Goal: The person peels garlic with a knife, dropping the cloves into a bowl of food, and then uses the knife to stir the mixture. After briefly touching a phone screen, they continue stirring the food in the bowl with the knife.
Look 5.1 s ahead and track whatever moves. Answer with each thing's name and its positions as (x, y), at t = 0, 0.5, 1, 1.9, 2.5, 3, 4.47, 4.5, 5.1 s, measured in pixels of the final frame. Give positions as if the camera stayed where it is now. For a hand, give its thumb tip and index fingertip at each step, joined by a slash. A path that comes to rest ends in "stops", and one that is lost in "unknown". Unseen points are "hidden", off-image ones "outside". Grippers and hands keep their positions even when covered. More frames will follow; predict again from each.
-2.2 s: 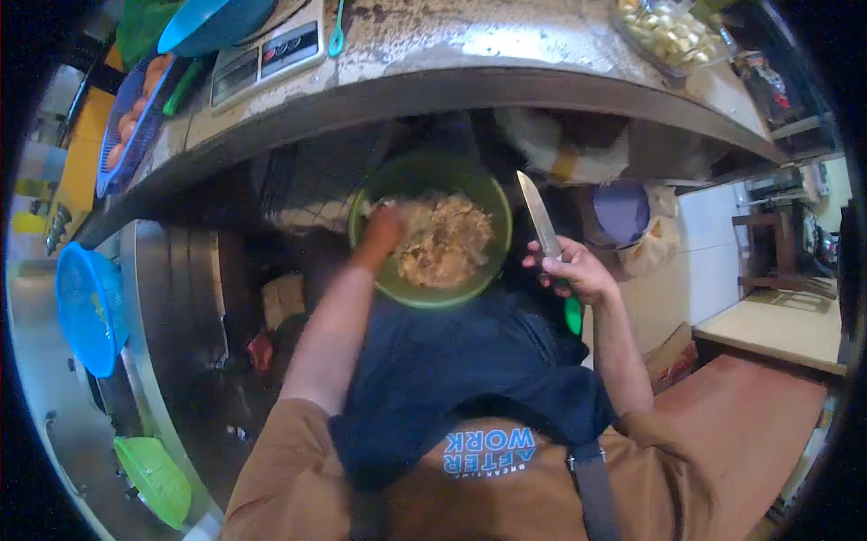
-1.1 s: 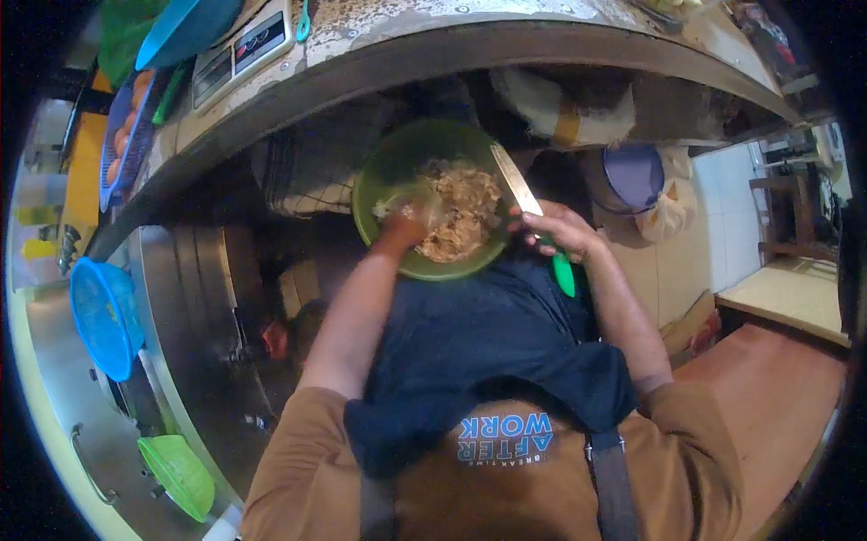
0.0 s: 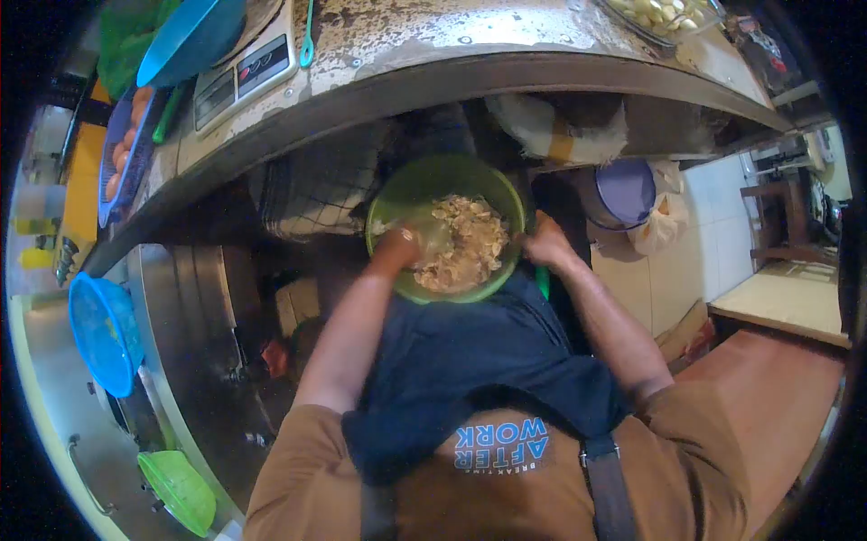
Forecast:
green-handled knife: (532, 227) (544, 220) (540, 220) (514, 218) (505, 218) (456, 218) (523, 194) (518, 192) (465, 199)
garlic clove: hidden hidden hidden hidden (414, 228) (428, 246) (369, 20) stops
garlic clove: hidden hidden hidden hidden hidden (444, 242) (498, 219) (497, 221) (448, 236)
left hand: (425, 239)/(418, 217) (421, 231)/(419, 208) (412, 239)/(417, 225) (407, 242)/(405, 238) (410, 227)/(413, 220) (434, 244)/(440, 241) (433, 167)/(425, 126) (448, 195)/(443, 153) (450, 235)/(452, 227)
right hand: (517, 234)/(527, 218) (527, 221)/(540, 209) (527, 217)/(533, 210) (508, 226)/(507, 210) (493, 239)/(495, 229) (443, 249)/(443, 234) (500, 218)/(498, 210) (497, 219)/(496, 211) (462, 230)/(460, 204)

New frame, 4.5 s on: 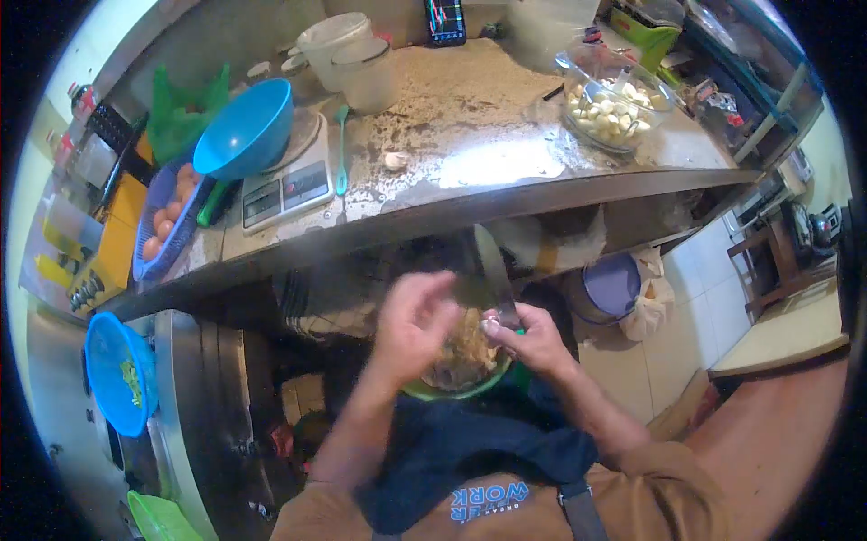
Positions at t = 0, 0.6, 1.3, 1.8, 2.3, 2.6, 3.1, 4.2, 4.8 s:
green-handled knife: (505, 300) (463, 309) (457, 321) (448, 326) (445, 329) (461, 321) (459, 320) (481, 325) (464, 329)
garlic clove: (489, 325) (450, 338) (450, 334) (452, 340) (455, 349) (459, 347) (454, 344) (438, 342) (451, 352)
left hand: (450, 305)/(446, 274) (451, 337)/(453, 331) (450, 338)/(447, 326) (455, 344)/(449, 338) (458, 355)/(449, 346) (456, 351)/(455, 336) (456, 350)/(447, 333) (434, 341)/(440, 326) (448, 355)/(441, 325)
right hand: (489, 323)/(489, 316) (461, 332)/(459, 312) (469, 334)/(468, 325) (465, 342)/(464, 328) (465, 344)/(464, 332) (469, 332)/(470, 329) (465, 331)/(466, 331) (475, 340)/(485, 316) (453, 353)/(453, 343)

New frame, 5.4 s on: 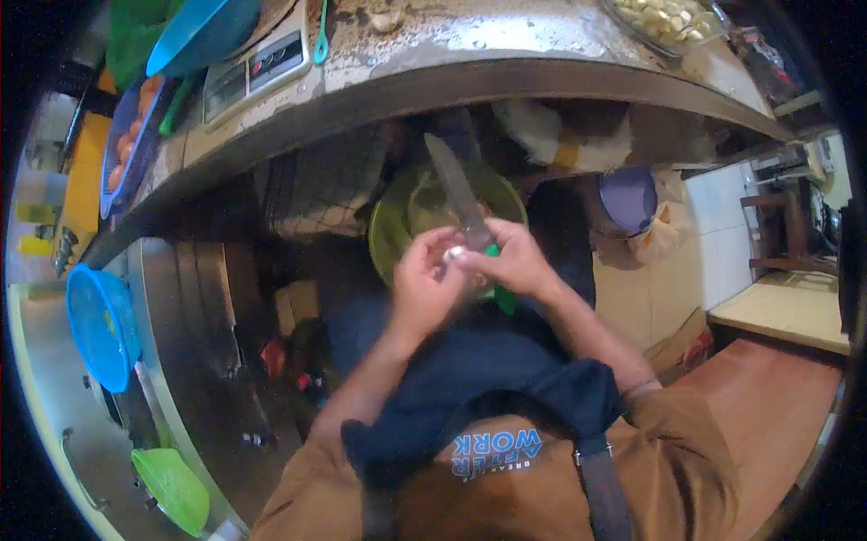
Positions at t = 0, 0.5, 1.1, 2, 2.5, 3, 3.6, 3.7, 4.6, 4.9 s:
green-handled knife: (473, 223) (460, 224) (469, 223) (487, 216) (488, 222) (499, 221) hidden hidden (462, 227) (458, 219)
garlic clove: (454, 253) (452, 253) (452, 250) (447, 253) (432, 252) (439, 248) (430, 248) (431, 250) (457, 246) (462, 247)
left hand: (458, 255)/(450, 227) (461, 252)/(454, 235) (456, 250)/(452, 240) (455, 248)/(450, 236) (454, 245)/(441, 229) (451, 249)/(445, 228) (433, 248)/(426, 231) (436, 251)/(429, 237) (463, 254)/(446, 240) (466, 252)/(456, 237)
right hand: (461, 255)/(458, 238) (464, 249)/(469, 236) (460, 250)/(467, 236) (469, 240)/(477, 221) (472, 244)/(469, 226) (477, 244)/(476, 226) unknown

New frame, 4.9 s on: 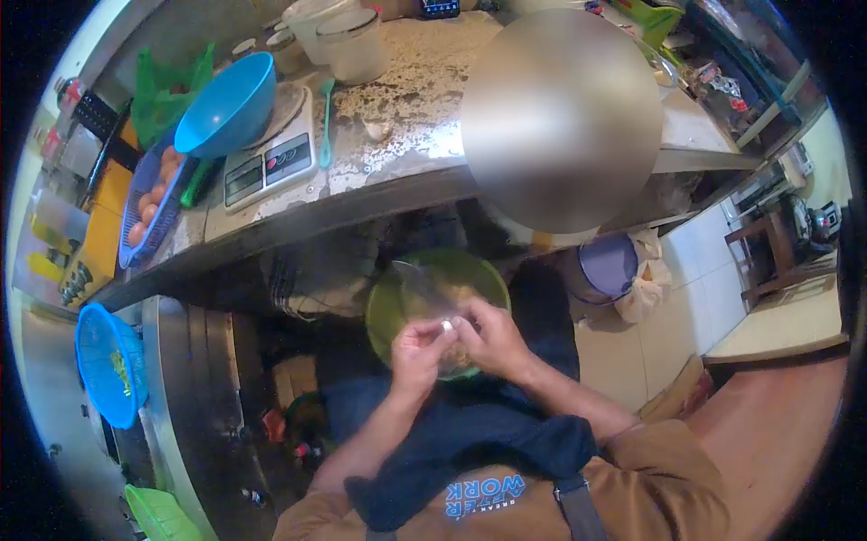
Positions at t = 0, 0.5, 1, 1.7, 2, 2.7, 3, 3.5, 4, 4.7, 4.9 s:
green-handled knife: (442, 302) (459, 299) (446, 300) (451, 299) (448, 306) (478, 307) (474, 296) (628, 150) (658, 147) (514, 320) (512, 319)
garlic clove: (447, 326) (441, 316) (439, 313) (441, 315) (444, 326) (393, 325) (407, 321) hidden hidden hidden hidden
left hand: (450, 329)/(442, 317) (430, 316)/(436, 306) (433, 315)/(430, 307) (437, 319)/(431, 305) (444, 328)/(434, 315) (387, 327)/(390, 313) (401, 324)/(401, 312) (426, 279)/(431, 287) (431, 306)/(431, 298) (415, 315)/(417, 303) (395, 318)/(396, 313)
right hand: (456, 318)/(458, 309) (455, 298)/(454, 297) (452, 310)/(450, 303) (453, 307)/(454, 304) (453, 318)/(455, 313) (471, 313)/(477, 296) (460, 322)/(472, 309) (592, 169)/(597, 164) (622, 166)/(614, 145) (499, 324)/(493, 321) (497, 321)/(493, 321)

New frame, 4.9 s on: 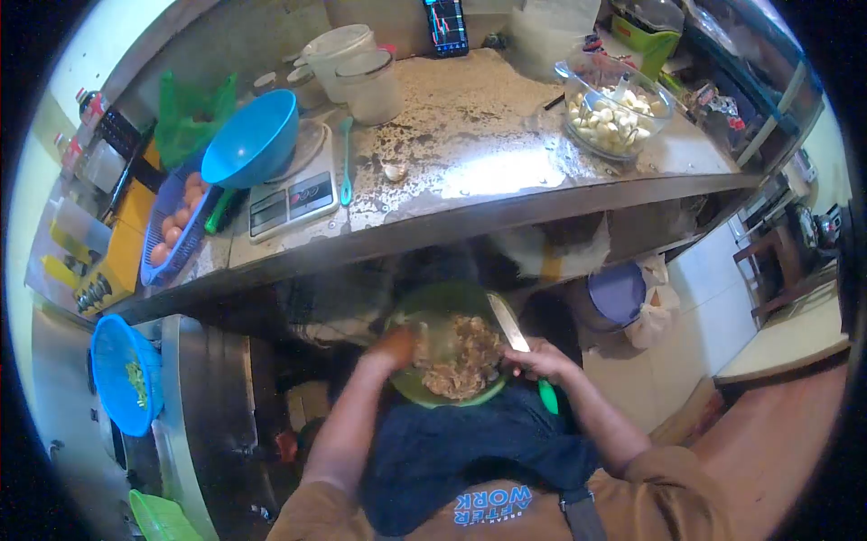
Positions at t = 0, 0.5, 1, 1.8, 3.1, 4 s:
green-handled knife: (520, 348) (522, 348) (526, 328) (455, 327) (447, 331) (453, 323)
garlic clove: (394, 172) (401, 171) (402, 189) (454, 345) (459, 350) (462, 350)
left hand: (409, 347)/(410, 342) (395, 164)/(397, 141) (409, 197)/(400, 183) (454, 348)/(450, 335) (461, 356)/(452, 343) (464, 348)/(459, 340)
right hand: (506, 350)/(503, 350) (509, 348)/(504, 346) (526, 322)/(517, 327) (471, 343)/(470, 331) (464, 347)/(462, 330) (468, 335)/(466, 319)

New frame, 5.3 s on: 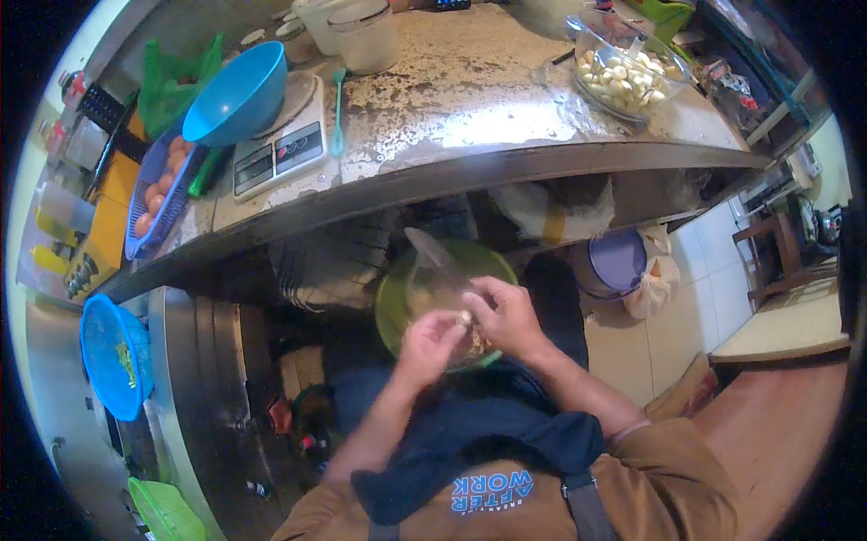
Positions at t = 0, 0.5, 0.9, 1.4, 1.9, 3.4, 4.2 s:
green-handled knife: (458, 283) (466, 282) (468, 279) (471, 282) (478, 285) (484, 319) (481, 296)
garlic clove: (463, 318) (458, 313) (456, 314) (451, 310) (448, 303) (430, 314) (450, 324)
left hand: (460, 325)/(459, 312) (465, 311)/(461, 306) (459, 310)/(461, 302) (455, 306)/(455, 293) (443, 301)/(447, 285) (424, 311)/(429, 300) (460, 324)/(456, 311)
right hand: (466, 295)/(469, 288) (468, 293)/(467, 289) (469, 290)/(467, 291) (469, 287)/(468, 289) (474, 286)/(472, 287) (481, 326)/(492, 288) (463, 315)/(470, 302)

